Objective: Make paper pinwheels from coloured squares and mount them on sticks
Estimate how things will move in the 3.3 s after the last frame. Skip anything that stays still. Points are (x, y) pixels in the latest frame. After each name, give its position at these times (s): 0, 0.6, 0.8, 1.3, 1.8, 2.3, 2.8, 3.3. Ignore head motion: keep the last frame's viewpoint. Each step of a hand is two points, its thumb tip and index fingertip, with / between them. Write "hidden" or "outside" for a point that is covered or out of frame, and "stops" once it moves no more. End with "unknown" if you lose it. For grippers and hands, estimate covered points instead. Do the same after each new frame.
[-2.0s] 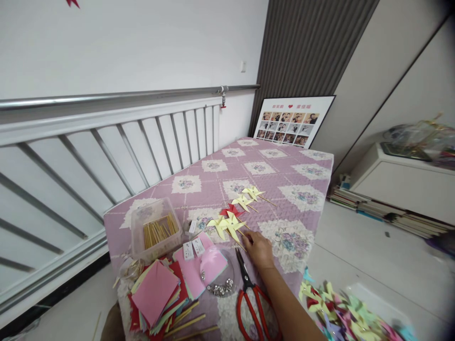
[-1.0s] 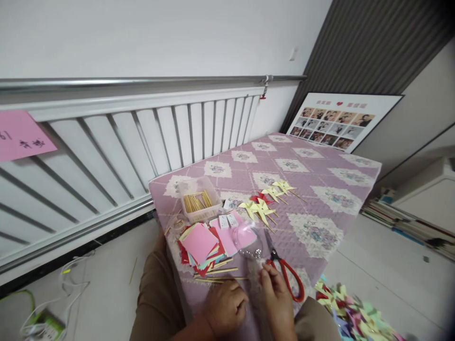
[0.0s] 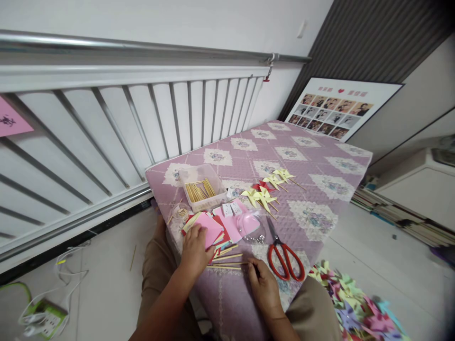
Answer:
pink paper square: (209, 228) (207, 225) (207, 223) (195, 221) (202, 218) (244, 276) (248, 283) (227, 270)
left hand: (211, 246)/(208, 229) (208, 238)/(209, 232) (205, 233)/(208, 232) (193, 222)/(196, 222) (194, 229)/(200, 224) (230, 287)/(245, 283) (235, 275)/(240, 264) (222, 264)/(221, 255)
right hand: (250, 264)/(246, 260) (250, 264)/(246, 261) (250, 264)/(246, 261) (250, 264)/(246, 260) (248, 263)/(246, 259) (252, 273)/(244, 266) (255, 281)/(248, 274) (285, 263)/(285, 251)

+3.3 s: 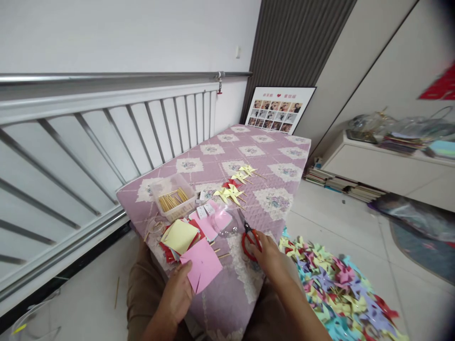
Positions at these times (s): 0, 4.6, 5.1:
pink paper square: (201, 264) (202, 245) (203, 244)
red-handled scissors: (248, 233) hidden (225, 299)
left hand: (194, 259)/(194, 252) (199, 252)/(195, 250) (200, 251)/(196, 250)

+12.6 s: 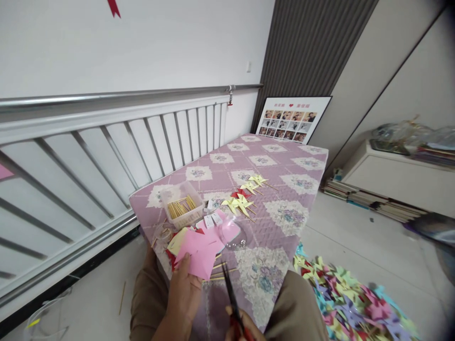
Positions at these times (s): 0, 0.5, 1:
pink paper square: (200, 252) (223, 270) (227, 291)
left hand: (194, 256)/(195, 248) (217, 271)/(222, 267) (215, 274)/(222, 268)

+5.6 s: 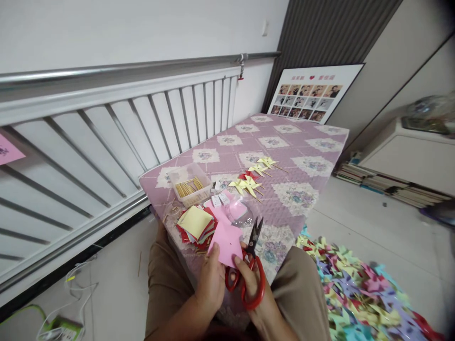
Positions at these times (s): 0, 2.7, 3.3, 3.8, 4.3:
pink paper square: (227, 242) (221, 229) (221, 229) (211, 222) (214, 233)
red-handled scissors: (250, 260) (240, 281) (241, 283) (242, 285) (281, 245)
left hand: (218, 243)/(229, 238) (215, 229)/(211, 223) (216, 230)/(214, 225) (205, 225)/(199, 217) (208, 234)/(206, 226)
right hand: (235, 256)/(236, 245) (238, 294)/(229, 278) (234, 290)/(227, 281) (239, 307)/(233, 274) (276, 249)/(280, 239)

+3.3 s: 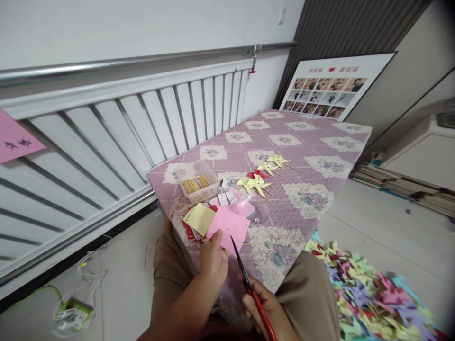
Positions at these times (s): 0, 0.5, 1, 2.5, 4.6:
pink paper square: (228, 228) (218, 221) (221, 232) (231, 255) (227, 246)
red-handled scissors: (248, 286) (250, 289) (292, 249) (277, 231) (277, 231)
left hand: (223, 229)/(221, 224) (211, 223)/(206, 215) (215, 233)/(212, 225) (224, 247)/(224, 243) (228, 248)/(228, 248)
right hand: (241, 292)/(233, 282) (245, 311)/(240, 276) (286, 253)/(290, 243) (262, 245)/(260, 241) (234, 262)/(231, 261)

